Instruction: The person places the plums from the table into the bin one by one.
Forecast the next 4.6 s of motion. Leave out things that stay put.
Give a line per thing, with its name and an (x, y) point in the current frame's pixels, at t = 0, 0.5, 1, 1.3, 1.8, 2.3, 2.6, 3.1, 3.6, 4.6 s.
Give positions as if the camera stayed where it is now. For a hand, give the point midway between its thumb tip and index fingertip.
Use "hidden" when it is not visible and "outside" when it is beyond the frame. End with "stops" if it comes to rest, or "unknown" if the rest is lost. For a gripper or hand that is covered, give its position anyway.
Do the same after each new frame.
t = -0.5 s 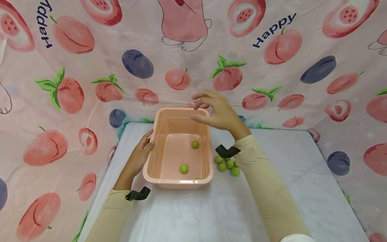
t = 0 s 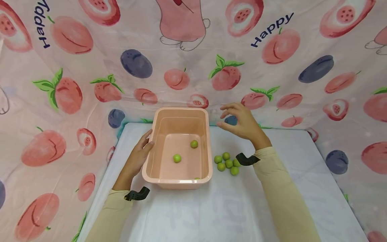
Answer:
green plum: (236, 163) (236, 163) (236, 163) (236, 163) (237, 163) (237, 163) (237, 163) (237, 162) (237, 158) (231, 136)
right hand: (220, 123) (231, 137) (235, 149) (236, 155) (237, 161) (237, 163) (237, 163) (238, 162) (238, 158) (232, 137)

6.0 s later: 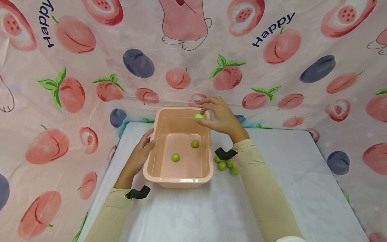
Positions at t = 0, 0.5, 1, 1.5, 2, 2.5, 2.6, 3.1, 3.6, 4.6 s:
green plum: (198, 117) (191, 118) (190, 118) (190, 120) (191, 154) stops
right hand: (200, 119) (192, 120) (191, 121) (191, 121) (194, 122) (211, 122) (215, 123) (230, 136) (234, 155) (237, 171)

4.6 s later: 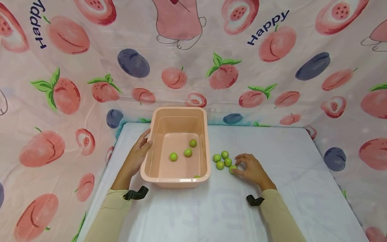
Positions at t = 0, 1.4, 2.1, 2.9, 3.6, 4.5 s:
green plum: (233, 169) (234, 168) (231, 151) (224, 131) (214, 119) (192, 114)
right hand: (235, 169) (235, 169) (232, 151) (225, 131) (215, 121) (193, 115)

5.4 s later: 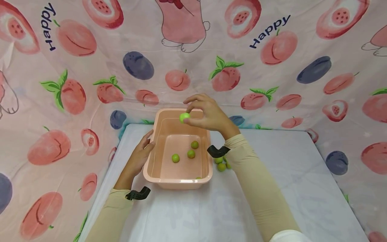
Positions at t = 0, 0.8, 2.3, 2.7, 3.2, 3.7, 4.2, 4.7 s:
green plum: (184, 118) (179, 120) (199, 162) stops
right hand: (186, 119) (181, 119) (208, 123) (221, 129) (230, 143) (233, 152) (232, 159) (231, 163)

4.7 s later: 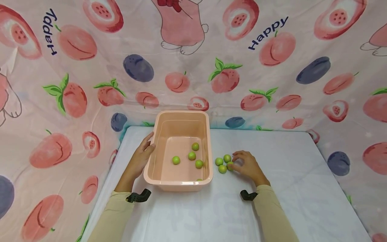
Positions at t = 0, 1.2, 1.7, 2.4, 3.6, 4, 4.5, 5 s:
green plum: (230, 166) (231, 161) (230, 152) (222, 132) (202, 118) (195, 117) (189, 120) (184, 122)
right hand: (232, 164) (231, 161) (231, 152) (222, 133) (203, 120) (197, 121) (192, 122) (188, 124)

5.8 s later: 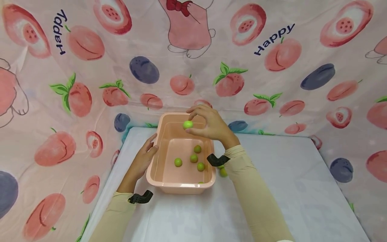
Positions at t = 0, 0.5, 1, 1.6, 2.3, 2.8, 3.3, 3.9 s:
green plum: (188, 125) (198, 171) stops
right hand: (189, 127) (191, 126) (203, 126) (223, 131) (229, 146) (229, 154) (230, 158) (230, 160)

